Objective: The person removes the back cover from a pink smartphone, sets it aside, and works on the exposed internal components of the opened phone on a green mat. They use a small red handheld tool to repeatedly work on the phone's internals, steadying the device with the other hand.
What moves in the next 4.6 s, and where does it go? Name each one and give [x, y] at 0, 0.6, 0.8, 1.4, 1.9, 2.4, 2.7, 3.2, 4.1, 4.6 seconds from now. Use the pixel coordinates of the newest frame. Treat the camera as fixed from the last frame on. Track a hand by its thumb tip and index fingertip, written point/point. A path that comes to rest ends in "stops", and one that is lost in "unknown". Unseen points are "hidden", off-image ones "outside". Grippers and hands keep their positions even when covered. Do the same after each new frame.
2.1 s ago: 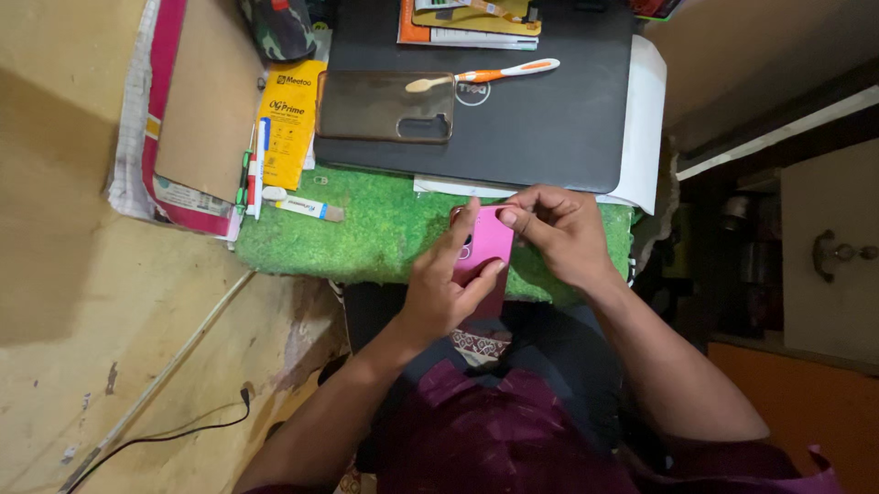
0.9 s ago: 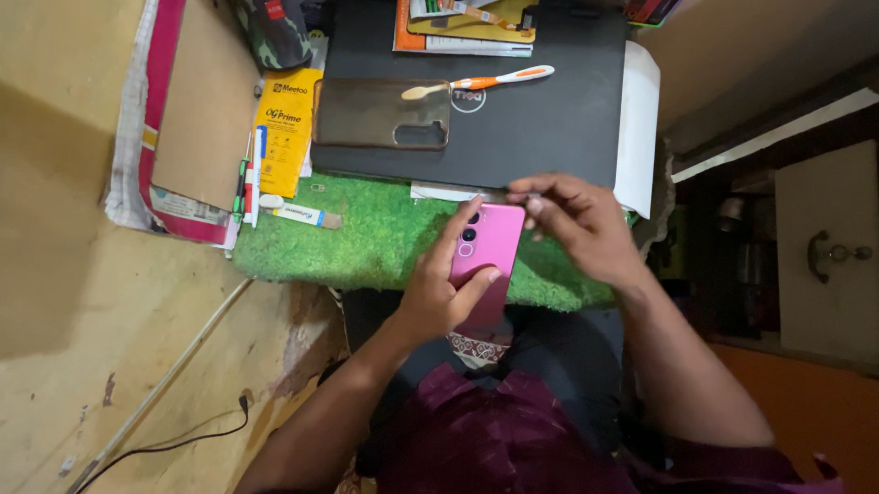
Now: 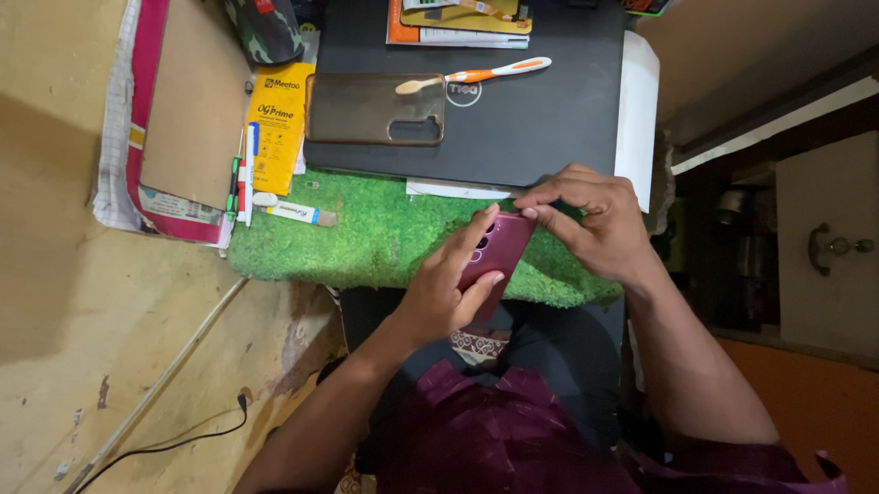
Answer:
pink smartphone body: [492, 263] [490, 267] [490, 270] [479, 267] [469, 252] [457, 232] [444, 215] [418, 199] [403, 214] [396, 225]
pink back cover with dark inside: [492, 263] [490, 267] [490, 270] [479, 267] [469, 252] [457, 232] [444, 215] [418, 199] [403, 214] [396, 222]
small metal pry tool with blue end: hidden hidden [527, 216] [538, 204] [507, 226] [496, 241] [492, 255] [490, 244] [475, 259] [463, 279]
left hand: [501, 277]/[491, 206] [498, 275]/[482, 197] [498, 280]/[483, 195] [487, 269]/[464, 182] [475, 255]/[440, 166] [466, 230]/[421, 146] [452, 210]/[395, 136] [425, 178]/[405, 163] [386, 193]/[387, 148] [322, 233]/[357, 164]
right hand: [529, 213]/[521, 200] [526, 212]/[518, 199] [532, 216]/[521, 208] [534, 207]/[526, 203] [525, 226]/[516, 220] [512, 240]/[508, 239] [506, 257]/[504, 254] [499, 245]/[501, 235] [482, 259]/[490, 256] [470, 279]/[491, 293]

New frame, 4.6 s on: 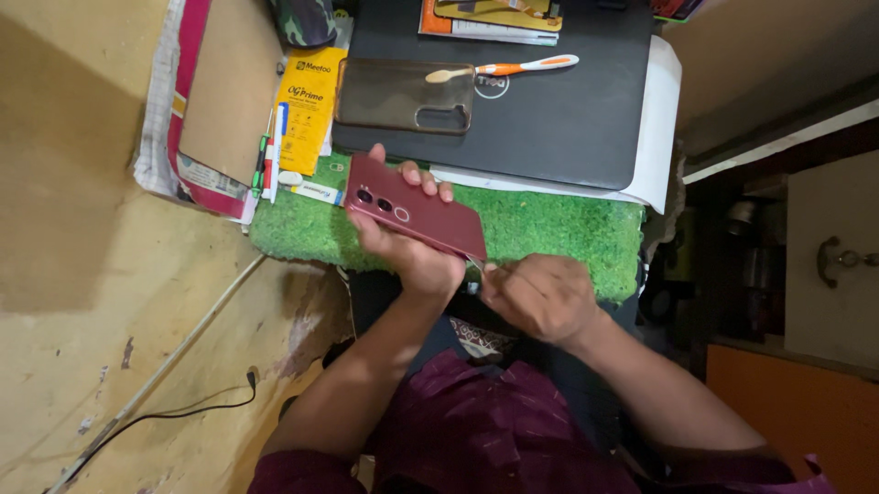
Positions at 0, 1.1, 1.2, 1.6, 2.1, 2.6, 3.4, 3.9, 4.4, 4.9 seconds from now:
pink smartphone body: [416, 211] [470, 239] [472, 241] [483, 249] [499, 243] [448, 211] [440, 220] [458, 228] [465, 229] [461, 241]
pink back cover with dark inside: [416, 209] [464, 237] [466, 239] [480, 248] [496, 243] [449, 210] [440, 219] [458, 228] [465, 226] [485, 216]
small metal pry tool with blue end: [479, 268] [518, 285] [523, 286] [540, 291] [540, 246] [552, 204] [565, 156] [575, 152] stops
left hand: [344, 214]/[381, 150] [481, 276]/[443, 192] [486, 280]/[443, 196] [521, 293]/[456, 203] [543, 264]/[475, 203] [401, 176]/[452, 145] [374, 193]/[438, 149] [402, 213]/[457, 169] stops
right hand: [485, 270]/[505, 284] [504, 279]/[524, 284] [510, 280]/[525, 280] [523, 286]/[538, 278] [534, 243]/[546, 237] [530, 217]/[534, 207] [583, 160]/[579, 151] [494, 292]/[509, 239] [492, 290]/[508, 226] [520, 275]/[520, 226]

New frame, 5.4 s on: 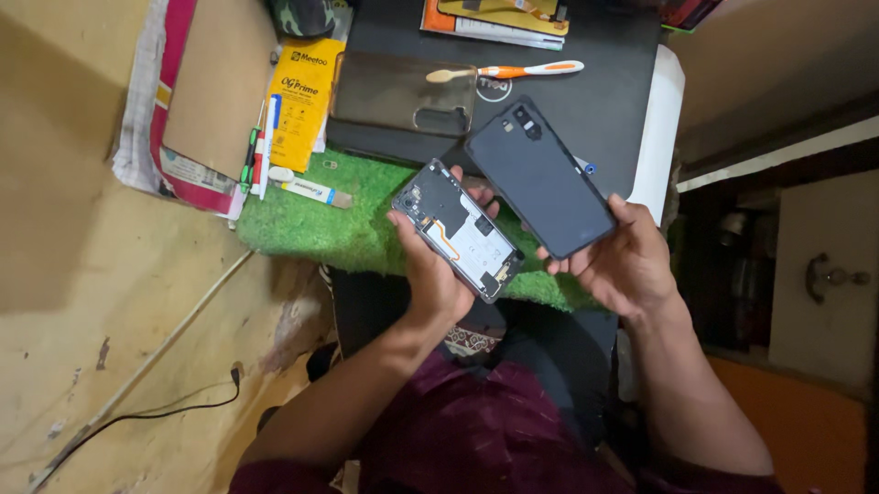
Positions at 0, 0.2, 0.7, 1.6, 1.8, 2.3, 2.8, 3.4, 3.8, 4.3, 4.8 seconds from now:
pink smartphone body: [457, 231] [456, 231] [459, 226] [464, 238] [471, 234] [490, 233] stops
pink back cover with dark inside: [540, 178] [538, 171] [589, 109] [561, 113] stops
red and white screwdriver: [258, 163] [258, 163] [258, 163] [258, 163] [258, 163] [258, 163] [258, 163] [258, 163] [258, 163] [258, 163] [314, 162]
left hand: [387, 213]/[455, 170] [386, 219]/[448, 173] [386, 216]/[449, 175] [386, 240]/[428, 192] [400, 241]/[424, 189] [452, 264]/[435, 179] [440, 265]/[425, 175] [446, 265]/[438, 189] [446, 264]/[437, 185] [269, 175]/[265, 159] [273, 182]/[248, 172]
right hand: [618, 194]/[559, 195] [628, 179]/[566, 183] [686, 55]/[628, 83] [553, 240]/[580, 187] [507, 295]/[525, 211] [528, 276]/[545, 198] [535, 281]/[556, 195] [563, 237]/[574, 186] [534, 105]/[544, 83] [498, 227]/[501, 201] [526, 248]/[531, 226]

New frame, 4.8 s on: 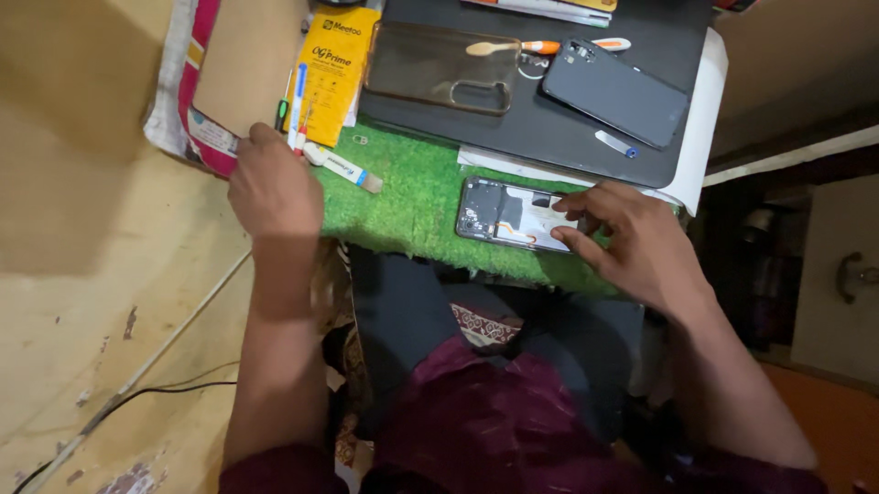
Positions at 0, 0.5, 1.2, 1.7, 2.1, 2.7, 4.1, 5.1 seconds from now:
red and white screwdriver: [348, 133] [406, 135] [708, 175] [648, 233] [646, 234] [641, 236] [618, 251] [615, 251]
left hand: [295, 159]/[270, 147] [402, 170]/[383, 138] [528, 260]/[508, 217] [529, 265]/[529, 191] [529, 270]/[530, 180] [526, 272]/[526, 180] [524, 244]/[520, 197] [496, 187]/[501, 183]
right hand: [556, 235]/[561, 213] [571, 234]/[580, 212] [675, 182]/[723, 159] [627, 251]/[679, 207] [619, 255]/[674, 213] [618, 259]/[668, 220] [612, 265]/[622, 253] [607, 268]/[620, 252]

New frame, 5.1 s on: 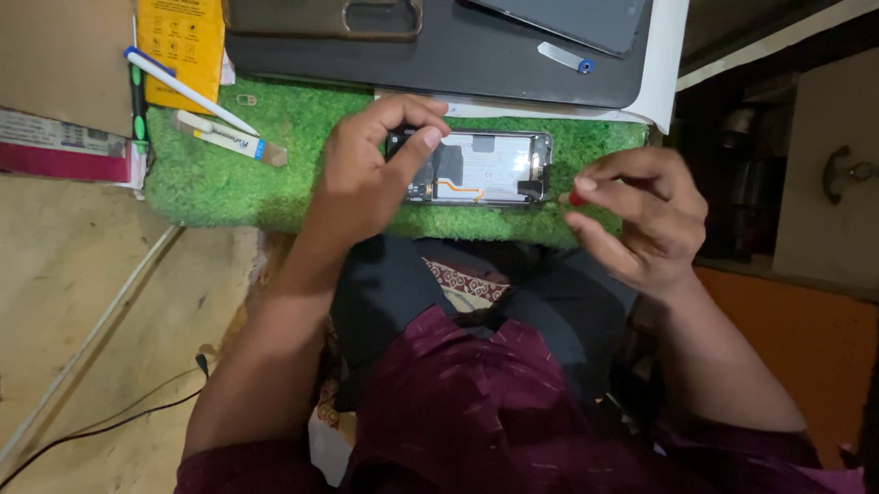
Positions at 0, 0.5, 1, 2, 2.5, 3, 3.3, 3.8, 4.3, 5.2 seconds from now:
red and white screwdriver: [575, 198] [567, 197] [575, 202] [581, 206] [584, 208] [585, 197] [586, 198] [577, 196] [583, 192] [630, 171]
left hand: [433, 134]/[439, 128] [457, 160]/[454, 152] [430, 141]/[430, 128] [470, 229]/[479, 137] [467, 226]/[474, 140] [489, 217]/[492, 169] [519, 212]/[517, 196] [538, 196]/[537, 192] [539, 189]/[532, 190] [530, 206]/[532, 182]
right hand: [573, 211]/[584, 193] [572, 227]/[567, 204] [566, 229]/[575, 196] [570, 215]/[552, 196] [593, 209]/[578, 183] [580, 218]/[579, 177] [593, 208]/[589, 175] [588, 206]/[579, 175] [584, 206]/[586, 175] [636, 168]/[655, 151]

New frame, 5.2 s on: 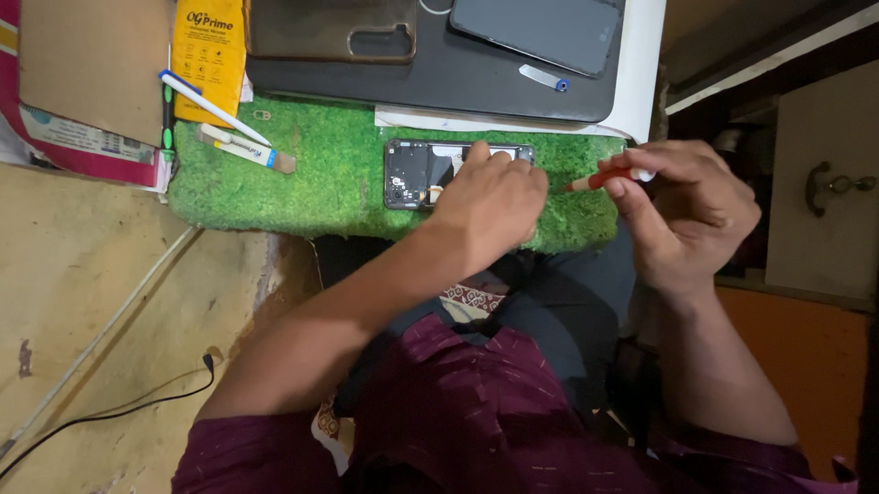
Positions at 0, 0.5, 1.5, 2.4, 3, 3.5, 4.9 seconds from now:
red and white screwdriver: [607, 178] [613, 172] [601, 174] [588, 153] [563, 177] [558, 170] [564, 165]
translucent brown phone case: [331, 23] [331, 23] [383, 34] [373, 44] stops
left hand: [522, 216]/[523, 193] [403, 81]/[386, 73] [348, 53]/[344, 26] [486, 215]/[472, 145] [482, 221]/[476, 150] [481, 220]/[475, 147] [493, 164]/[483, 161]
right hand: [613, 175]/[629, 159] [623, 169]/[640, 152] [603, 172]/[613, 160] [596, 149]/[613, 114] [563, 173]/[562, 152] [546, 171]/[550, 149] [552, 168]/[556, 133]

